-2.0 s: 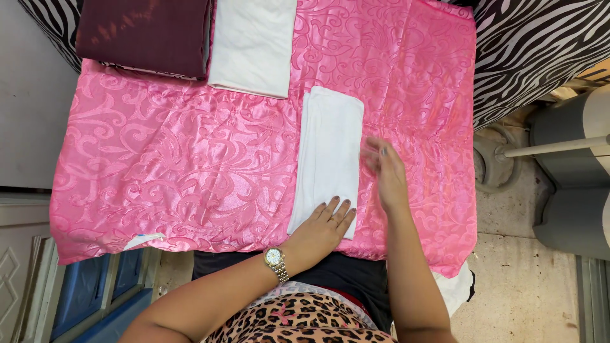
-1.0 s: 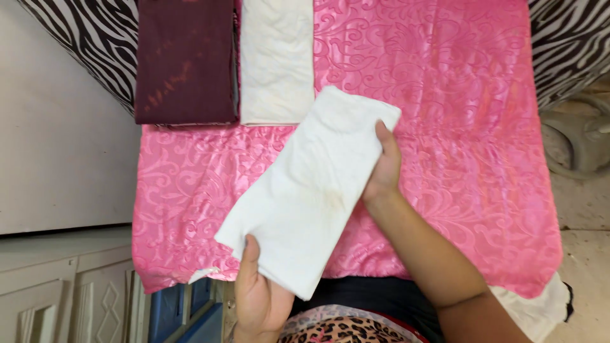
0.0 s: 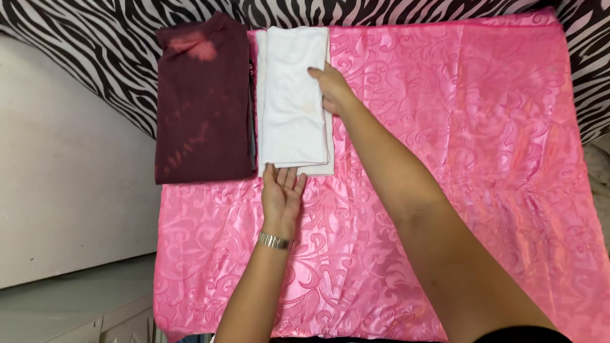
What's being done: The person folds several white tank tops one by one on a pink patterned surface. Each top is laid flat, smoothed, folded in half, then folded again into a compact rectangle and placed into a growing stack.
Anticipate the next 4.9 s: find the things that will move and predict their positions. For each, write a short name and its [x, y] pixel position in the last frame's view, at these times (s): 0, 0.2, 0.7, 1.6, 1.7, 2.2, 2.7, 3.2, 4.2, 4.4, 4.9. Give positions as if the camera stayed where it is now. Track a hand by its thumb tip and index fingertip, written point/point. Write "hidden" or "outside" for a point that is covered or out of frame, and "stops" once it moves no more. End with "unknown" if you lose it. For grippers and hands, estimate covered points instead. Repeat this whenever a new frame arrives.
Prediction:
folded white tank top: [295, 97] [295, 99] [298, 166] stops
off-white tank top: outside outside outside outside outside [522, 325] outside outside [397, 202] [388, 216] [369, 276]
left hand: [266, 167]/[276, 160] [272, 162]/[279, 159] [295, 172]/[272, 153] [394, 238]/[388, 205] [442, 310]/[452, 279] outside outside outside [379, 275]/[378, 248] [398, 276]/[405, 264] [342, 332]/[353, 325]
right hand: [306, 72]/[305, 63] [308, 79]/[308, 68] [312, 111]/[318, 97] [448, 318]/[457, 301] [514, 342]/[525, 336] [496, 325]/[491, 332] outside outside [420, 262]/[419, 253] [422, 279]/[418, 273] [418, 320]/[400, 295]

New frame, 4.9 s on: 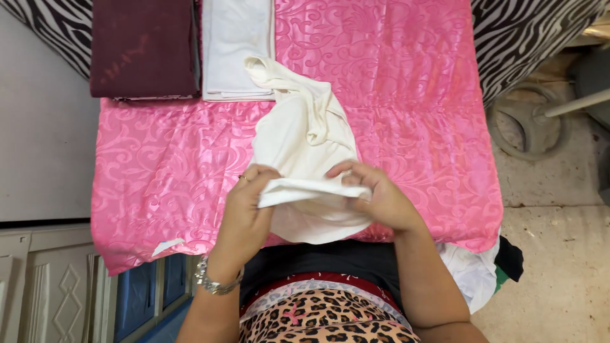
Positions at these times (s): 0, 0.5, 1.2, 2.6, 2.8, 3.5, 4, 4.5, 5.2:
off-white tank top: [305, 157] [298, 170] [301, 183] [319, 178] [302, 182] [333, 183] [299, 187] [280, 179] [322, 187]
left hand: [279, 197]/[288, 187] [287, 204]/[290, 188] [287, 188]/[289, 175] [282, 178]/[292, 149] [252, 144]/[251, 129] [244, 177]/[251, 163] [287, 207]/[288, 155] [79, 167]/[103, 139] [320, 212]/[303, 192]
right hand: [349, 206]/[334, 185] [330, 206]/[321, 194] [323, 209]/[314, 190] [318, 195]/[320, 158] [329, 203]/[318, 185] [409, 151]/[419, 124] [327, 191]/[317, 178] [458, 184]/[444, 172] [322, 224]/[311, 174]

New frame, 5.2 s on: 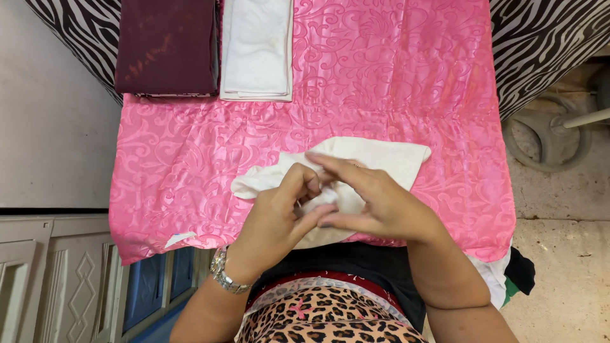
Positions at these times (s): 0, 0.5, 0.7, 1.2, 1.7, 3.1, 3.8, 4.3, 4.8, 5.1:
off-white tank top: [334, 186] [361, 197] [398, 180] [374, 187] [385, 281] [343, 117] [346, 124] [341, 129] stops
left hand: [330, 212]/[314, 192] [252, 278]/[247, 260] [269, 232]/[269, 218] [197, 193]/[195, 177] [150, 95]/[142, 81] [235, 186]/[239, 178] [260, 173]/[252, 172] [315, 165]/[316, 155] [292, 160]/[270, 133] [330, 173]/[323, 145]
right hand: [332, 223]/[322, 174] [572, 123]/[544, 145] outside/[598, 121] [580, 163]/[575, 176] [594, 103]/[588, 114] [469, 178]/[464, 170] [453, 163]/[460, 171] [351, 159]/[356, 130] [406, 144]/[428, 119] [348, 174]/[356, 146]

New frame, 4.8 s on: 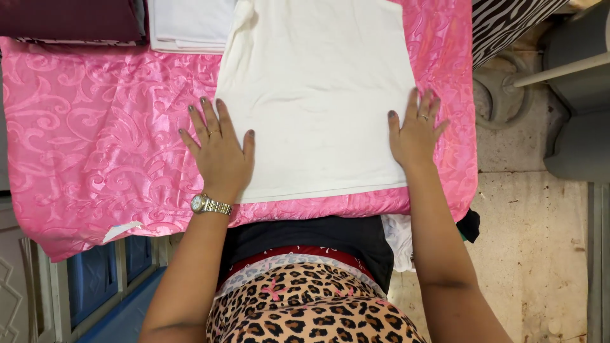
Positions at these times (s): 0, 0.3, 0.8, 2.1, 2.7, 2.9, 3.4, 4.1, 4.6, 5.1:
off-white tank top: [316, 95] [316, 95] [323, 98] [329, 106] [330, 121] [330, 121] [330, 115] [332, 105] [326, 120] [354, 115]
left hand: [256, 134]/[226, 100] [302, 149]/[293, 116] [228, 162]/[213, 158] [299, 170]/[285, 137] [285, 152]/[268, 114] [287, 118]/[269, 81] [237, 79]/[221, 71] [304, 135]/[294, 97] [236, 72]/[222, 65] [161, 28]/outside
right hand: [386, 114]/[412, 87] [322, 148]/[331, 116] [423, 146]/[432, 152] [209, 58]/[213, 48] [319, 101]/[325, 66] [316, 112]/[321, 79] [415, 67]/[427, 69] [351, 140]/[370, 107] [417, 72]/[430, 71] [553, 66]/[573, 49]

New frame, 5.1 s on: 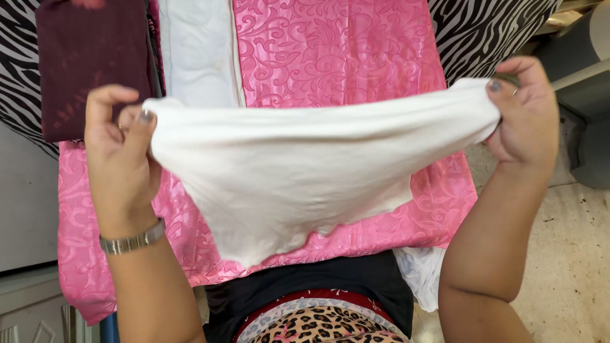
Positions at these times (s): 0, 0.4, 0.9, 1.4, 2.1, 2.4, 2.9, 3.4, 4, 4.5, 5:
off-white tank top: [315, 157] [323, 32] [311, 126] [315, 179] [306, 179] [299, 180] [297, 181] [300, 176] [292, 168] [303, 166] [296, 169]
left hand: [153, 118]/[136, 102] outside [216, 190]/[209, 175] [225, 251]/[217, 232] [255, 146]/[244, 138] [259, 149]/[260, 150] [265, 151]/[257, 135] [283, 236]/[282, 206] [235, 248]/[222, 245] [231, 241]/[216, 237] [299, 202]/[300, 185]
right hand: [484, 90]/[496, 76] outside [424, 165]/[429, 150] [433, 213]/[433, 197] [270, 141]/[269, 135] [277, 135]/[276, 130] [267, 133]/[273, 146] [267, 155]/[265, 137] [367, 175]/[379, 158] [417, 184]/[422, 194] [314, 190]/[316, 160]

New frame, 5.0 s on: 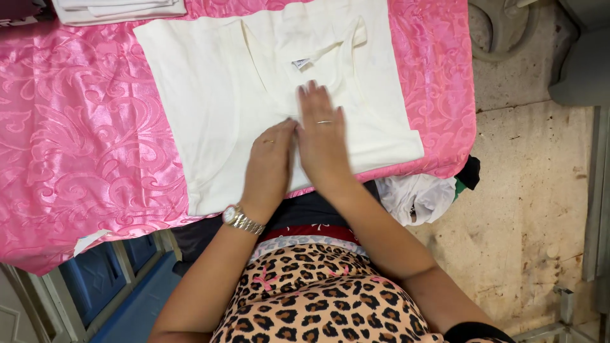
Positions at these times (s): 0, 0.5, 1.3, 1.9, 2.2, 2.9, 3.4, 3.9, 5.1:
off-white tank top: [284, 107] [284, 107] [292, 121] [297, 117] [299, 112] [299, 112] [298, 128] [308, 26] outside
left hand: [286, 150]/[289, 129] [292, 180]/[274, 130] [336, 66]/[344, 46] [336, 50]/[337, 36] [317, 22]/outside [272, 54]/[255, 12] [344, 56]/[342, 27] outside [230, 109]/[232, 100]
right hand: [304, 133]/[308, 95] [363, 139]/[379, 106] [368, 55]/[363, 54] [359, 48]/[358, 42] [356, 43]/[357, 35] [391, 89]/[422, 66] [413, 158]/[422, 154] outside [321, 125]/[351, 78]

